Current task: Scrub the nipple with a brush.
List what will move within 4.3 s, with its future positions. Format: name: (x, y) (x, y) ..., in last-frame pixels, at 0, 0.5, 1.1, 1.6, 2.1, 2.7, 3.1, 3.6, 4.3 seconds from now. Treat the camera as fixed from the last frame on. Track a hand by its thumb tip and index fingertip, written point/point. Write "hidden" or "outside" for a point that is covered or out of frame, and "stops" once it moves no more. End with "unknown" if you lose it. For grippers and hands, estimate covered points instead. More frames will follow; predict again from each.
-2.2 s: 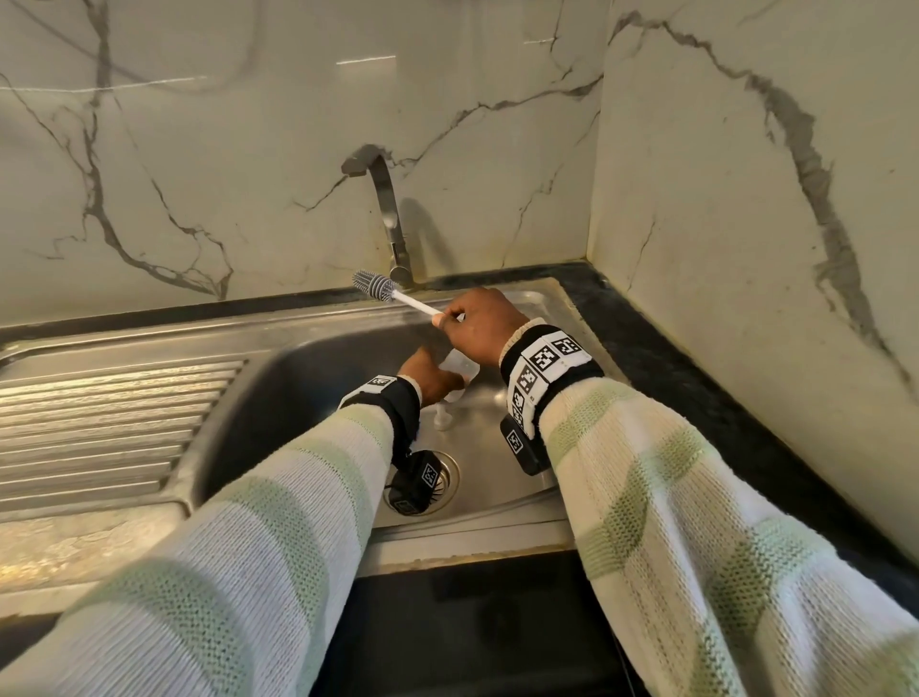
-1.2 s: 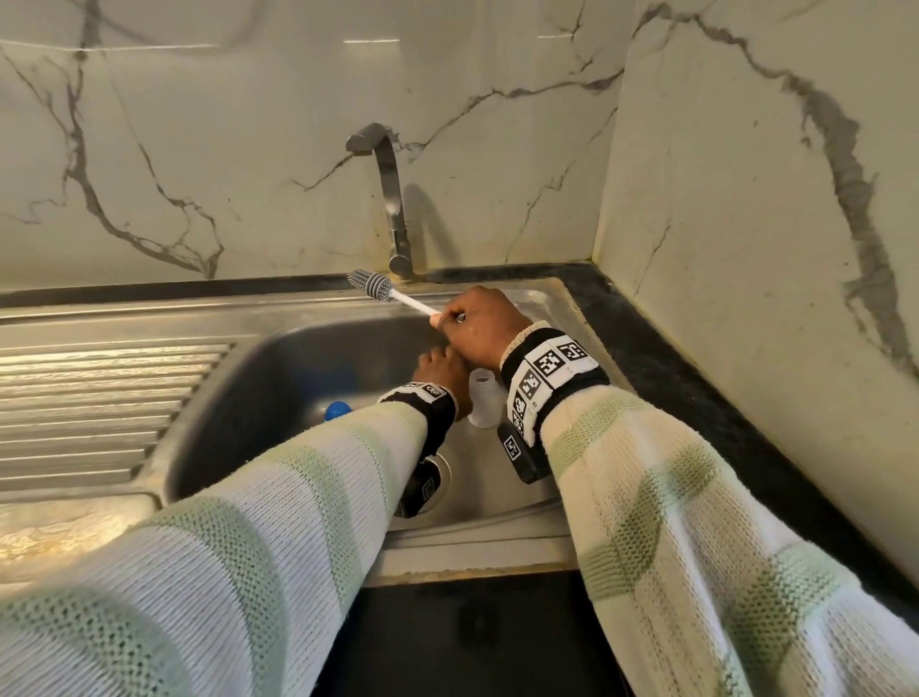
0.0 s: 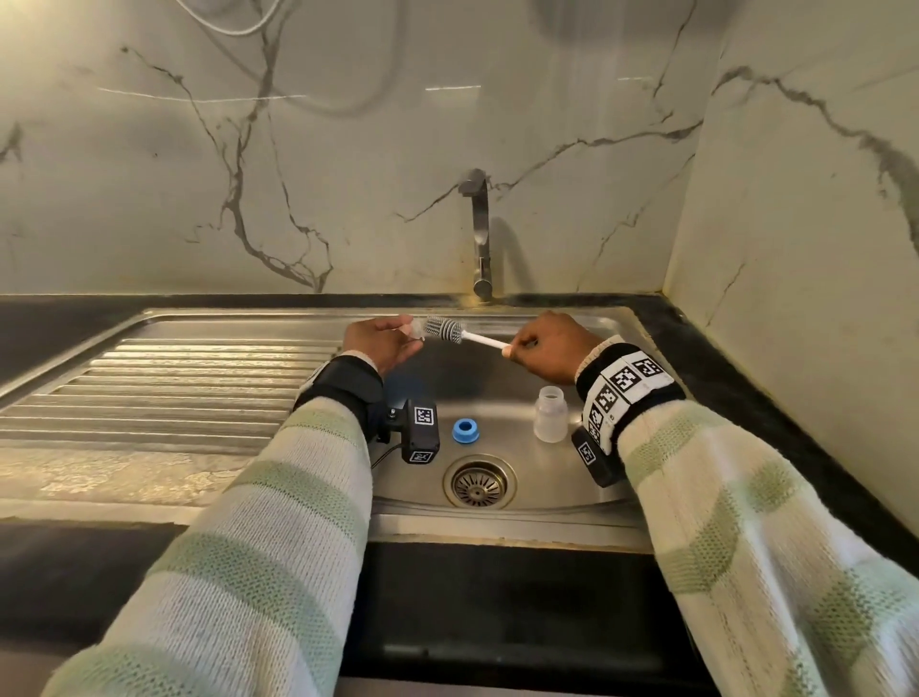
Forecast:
clear bottle nipple: (416, 329) (420, 344) (427, 332) (426, 321) (430, 335) (427, 328) (426, 318) (428, 340) (431, 317)
left hand: (413, 333)/(413, 326) (419, 334)/(421, 340) (429, 320)/(434, 326) (425, 314)/(430, 315) (431, 318)/(434, 335) (426, 310)/(432, 324) (425, 301)/(431, 310) (430, 320)/(430, 335) (429, 301)/(436, 310)
right hand: (505, 348)/(512, 357) (512, 354)/(510, 343) (513, 338)/(521, 350) (517, 333)/(515, 339) (515, 352)/(520, 346) (514, 333)/(518, 340) (514, 329)/(514, 342) (508, 352)/(511, 351) (517, 331)/(514, 344)

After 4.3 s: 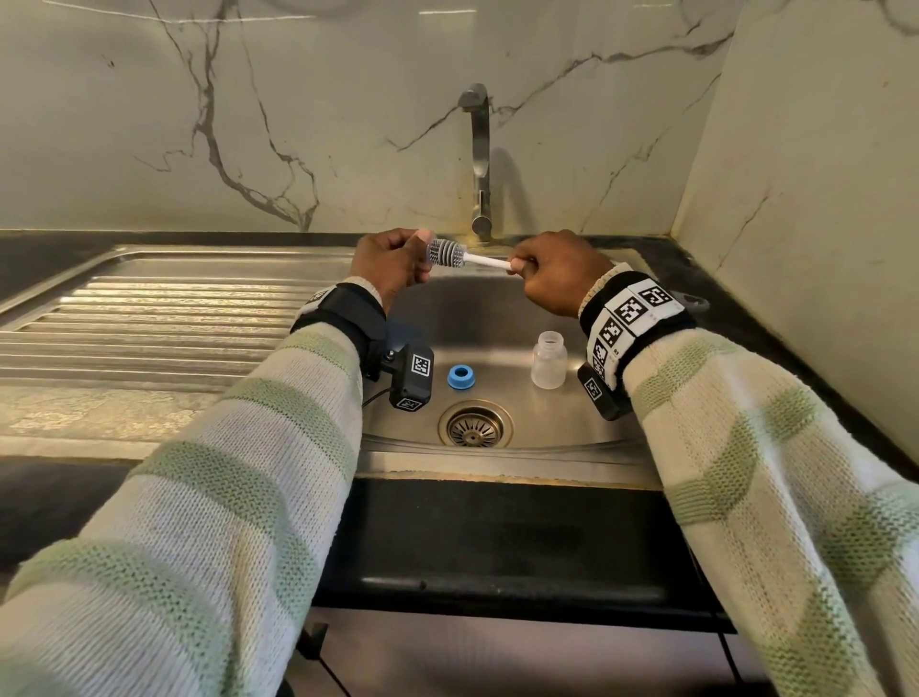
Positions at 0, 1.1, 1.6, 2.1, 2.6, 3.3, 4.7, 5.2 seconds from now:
grey and white bottle brush: (475, 259) (482, 259) (484, 259) (479, 250) (472, 240) (476, 234) (467, 243) (463, 242)
clear bottle nipple: (427, 250) (435, 252) (436, 247) (435, 244) (421, 233) (435, 233) (407, 222) (402, 221)
left hand: (424, 234)/(431, 245) (436, 242)/(441, 242) (436, 238)/(437, 230) (435, 240)/(425, 237) (413, 234)/(417, 232) (421, 233)/(428, 230) (400, 225)/(405, 221) (397, 222)/(399, 218)
right hand: (520, 266)/(516, 280) (521, 265)/(518, 278) (521, 272)/(522, 279) (515, 256)/(508, 259) (502, 252)/(496, 242) (505, 250)/(497, 240) (499, 255)/(493, 243) (496, 252)/(490, 243)

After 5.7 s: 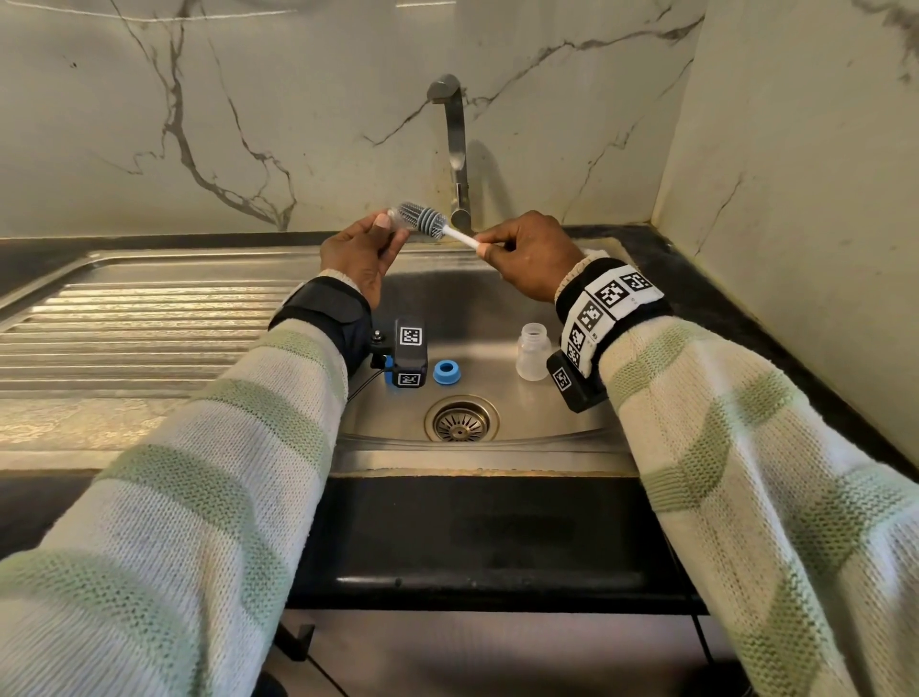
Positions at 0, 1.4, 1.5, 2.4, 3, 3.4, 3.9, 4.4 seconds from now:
grey and white bottle brush: (451, 231) (452, 233) (457, 236) (471, 241) (464, 255) (472, 254) (468, 257) (462, 262)
clear bottle nipple: (395, 218) (394, 217) (394, 219) (403, 269) (421, 264) stops
left hand: (387, 220)/(389, 216) (385, 221)/(389, 216) (382, 220)/(386, 215) (403, 268)/(406, 257) (422, 271)/(419, 261) (430, 266)/(420, 256) (428, 268)/(421, 259) (417, 276)/(414, 264)
right hand: (480, 245)/(475, 234) (482, 247)/(476, 236) (490, 249)/(482, 239) (498, 251)/(494, 248) (488, 264)/(483, 263) (495, 264)/(490, 260) (496, 264)/(490, 261) (490, 268)/(484, 265)

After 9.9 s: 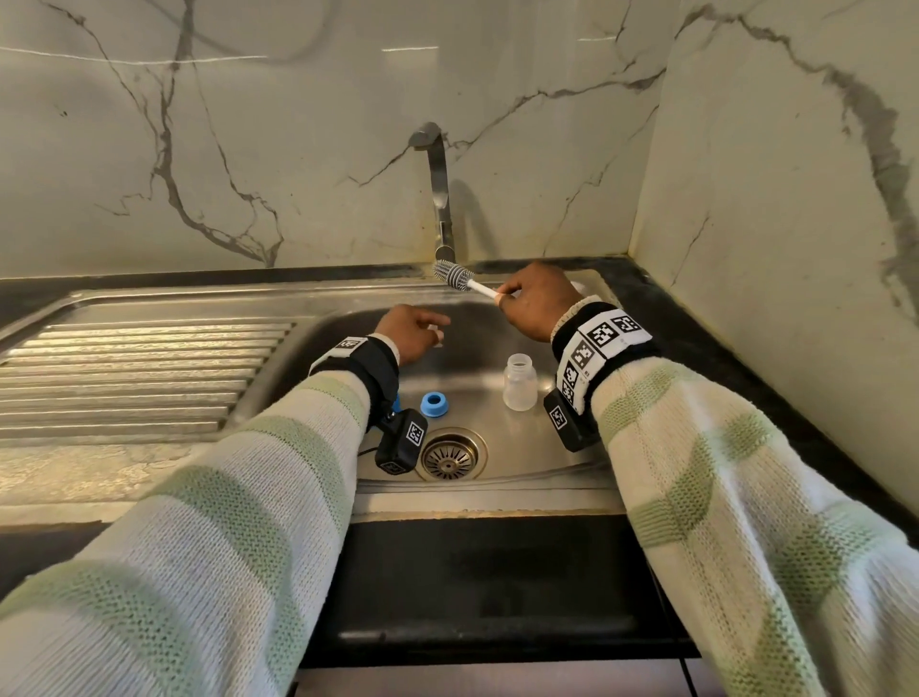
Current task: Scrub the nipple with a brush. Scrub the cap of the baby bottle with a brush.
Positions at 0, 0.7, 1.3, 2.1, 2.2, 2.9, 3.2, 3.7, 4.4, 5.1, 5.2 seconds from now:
grey and white bottle brush: (475, 286) (464, 291) (459, 297) (461, 300) (466, 297) (444, 305) (440, 304) (444, 310) (438, 306) (432, 295) (425, 296)
clear bottle nipple: (437, 335) (489, 379) (483, 388) (475, 400) stops
blue screw ring cap: (434, 404) hidden hidden hidden (433, 338) (391, 302) (395, 305) (401, 306) (388, 303) stops
left hand: (439, 335)/(445, 324) (482, 401)/(486, 385) (480, 402)/(483, 389) (450, 383)/(444, 377) (433, 338)/(433, 338) (382, 293)/(397, 297) (388, 298)/(405, 302) (395, 296)/(412, 301) (380, 294)/(397, 299) (374, 300)/(399, 302) (374, 301)/(399, 300)
right hand: (500, 298)/(496, 303) (489, 304)/(488, 312) (483, 307)/(481, 310) (488, 309)/(486, 317) (493, 306)/(492, 315) (471, 314)/(468, 312) (466, 312)/(460, 311) (470, 314)/(466, 315) (463, 311)/(459, 312) (455, 304)/(450, 302) (453, 304)/(447, 300)

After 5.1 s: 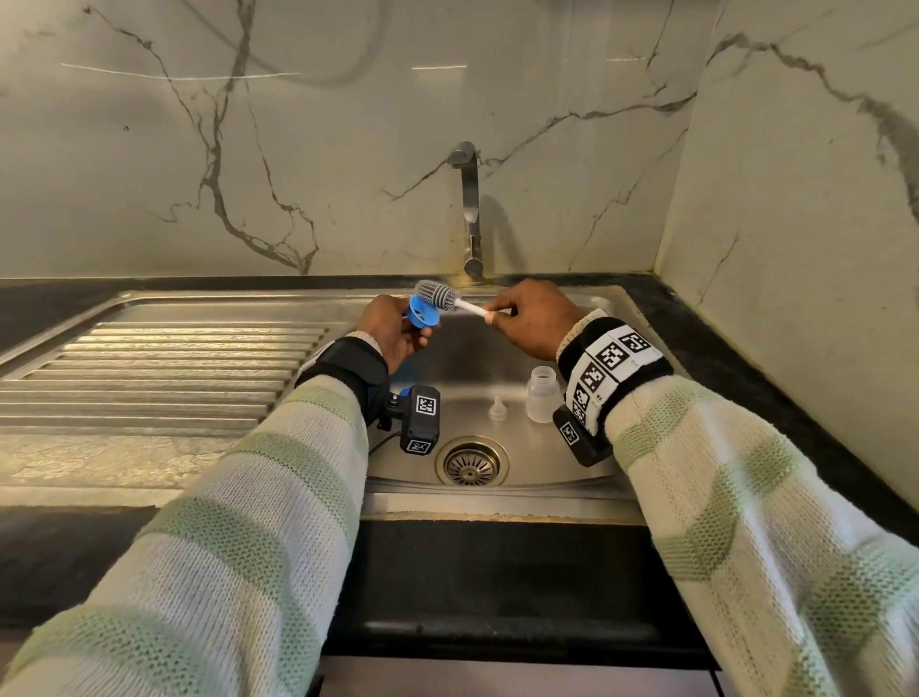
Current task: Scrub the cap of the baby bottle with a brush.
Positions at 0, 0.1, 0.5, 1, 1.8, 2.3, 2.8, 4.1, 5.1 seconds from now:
grey and white bottle brush: (462, 305) (456, 306) (452, 314) (448, 310) (461, 309) (463, 304) (454, 307) (493, 331) (483, 334)
blue screw ring cap: (422, 312) (420, 312) (399, 302) (406, 310) (416, 304) (418, 304) (413, 307) (474, 397) (462, 410)
left hand: (405, 308)/(428, 311) (405, 309)/(429, 309) (388, 309)/(411, 303) (394, 310)/(416, 303) (400, 302)/(426, 303) (399, 299)/(422, 303) (399, 303)/(424, 303) (474, 406)/(463, 392) (415, 421)/(408, 403)
right hand: (485, 314)/(478, 312) (483, 314)/(477, 310) (481, 321)/(473, 315) (478, 319)/(470, 312) (487, 317)/(482, 313) (484, 313)/(480, 310) (481, 314)/(475, 312) (516, 337)/(511, 344) (507, 339)/(501, 345)

